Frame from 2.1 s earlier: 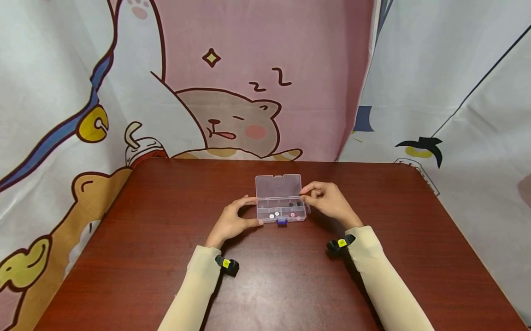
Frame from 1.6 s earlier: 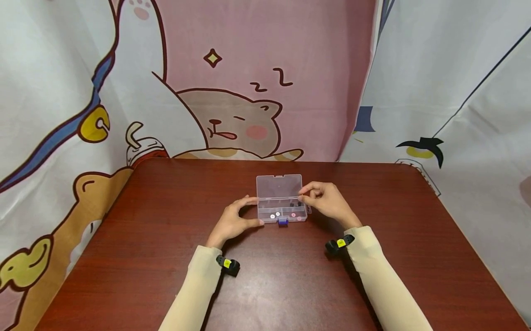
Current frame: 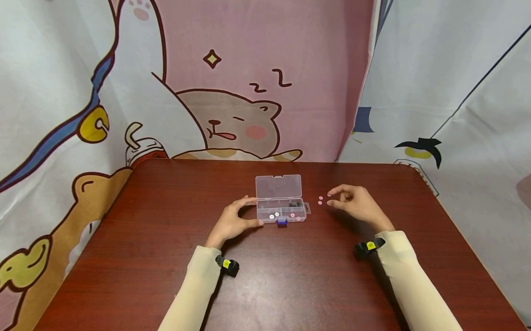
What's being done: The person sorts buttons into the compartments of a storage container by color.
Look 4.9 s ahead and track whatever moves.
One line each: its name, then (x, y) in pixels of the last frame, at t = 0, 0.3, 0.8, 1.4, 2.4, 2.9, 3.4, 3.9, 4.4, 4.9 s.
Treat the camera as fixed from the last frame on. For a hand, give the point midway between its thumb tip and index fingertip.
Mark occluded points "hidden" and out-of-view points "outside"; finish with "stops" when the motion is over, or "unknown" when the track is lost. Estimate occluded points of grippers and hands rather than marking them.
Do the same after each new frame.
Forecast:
black button: hidden hidden (343, 209) (343, 209) (342, 210) (337, 209) (329, 208) (321, 206) (312, 203) (304, 198)
right hand: (335, 199) (340, 203) (347, 209) (350, 211) (351, 211) (345, 211) (336, 210) (328, 207) (320, 205) (311, 200)

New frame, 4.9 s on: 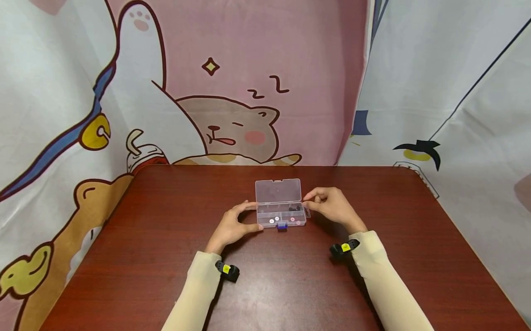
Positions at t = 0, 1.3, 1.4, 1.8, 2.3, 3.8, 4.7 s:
right hand: (310, 204) (305, 198) (304, 198) (304, 197) (313, 194) (334, 199) (335, 200)

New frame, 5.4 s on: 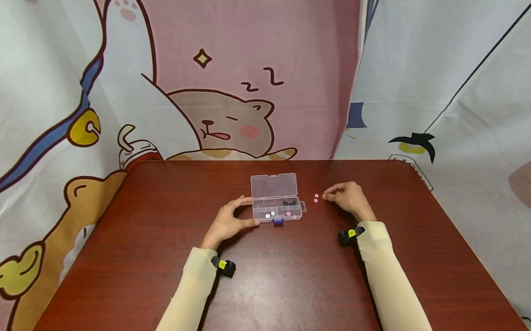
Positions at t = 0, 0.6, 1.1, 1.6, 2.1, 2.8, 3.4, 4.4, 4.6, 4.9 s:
pink button: (324, 194) (324, 194) (324, 194) (323, 195) (324, 195) (324, 192) (320, 189) (302, 192) (297, 194) (293, 198)
right hand: (331, 196) (331, 196) (330, 197) (331, 198) (331, 197) (331, 192) (326, 189) (309, 194) (304, 197) (300, 201)

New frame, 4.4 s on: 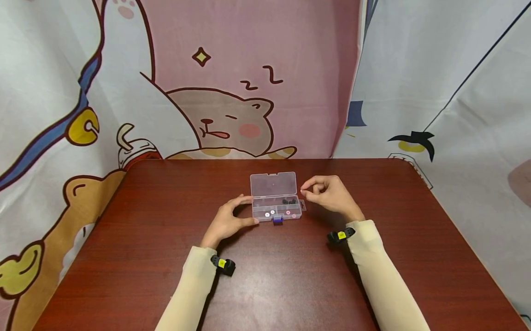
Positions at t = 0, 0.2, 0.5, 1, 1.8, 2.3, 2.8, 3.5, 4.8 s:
pink button: (302, 191) (297, 193) (293, 197) (291, 203) (297, 213) stops
right hand: (309, 193) (304, 196) (300, 200) (298, 204) (308, 189) (317, 189) (323, 194) stops

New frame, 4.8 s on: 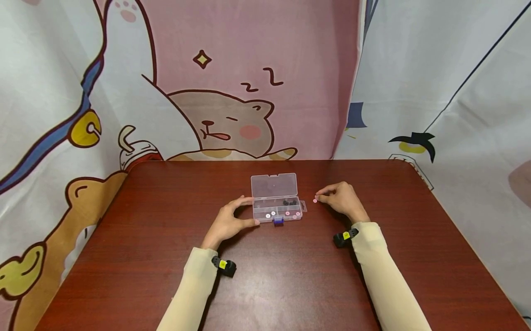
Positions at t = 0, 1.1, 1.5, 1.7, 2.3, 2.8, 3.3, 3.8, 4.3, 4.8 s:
pink button: (316, 196) (318, 193) (317, 191) (315, 191) (307, 194) (299, 198) (292, 201) (290, 202) (290, 212) (290, 212)
right hand: (323, 198) (326, 194) (324, 193) (322, 193) (314, 196) (305, 199) (298, 202) (296, 204) (300, 199) (310, 195)

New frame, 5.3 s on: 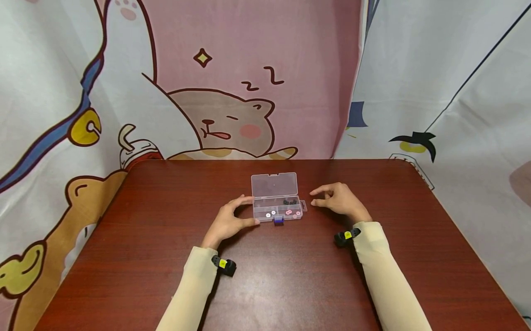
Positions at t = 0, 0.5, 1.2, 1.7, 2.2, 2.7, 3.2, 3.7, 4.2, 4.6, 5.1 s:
pink button: (314, 201) (314, 201) (314, 200) (314, 200) (314, 200) (313, 199) (310, 196) (304, 198) (298, 199) (294, 203) (295, 203)
right hand: (317, 200) (320, 202) (321, 202) (320, 202) (320, 202) (320, 200) (317, 198) (311, 200) (305, 201) (301, 204) (302, 204)

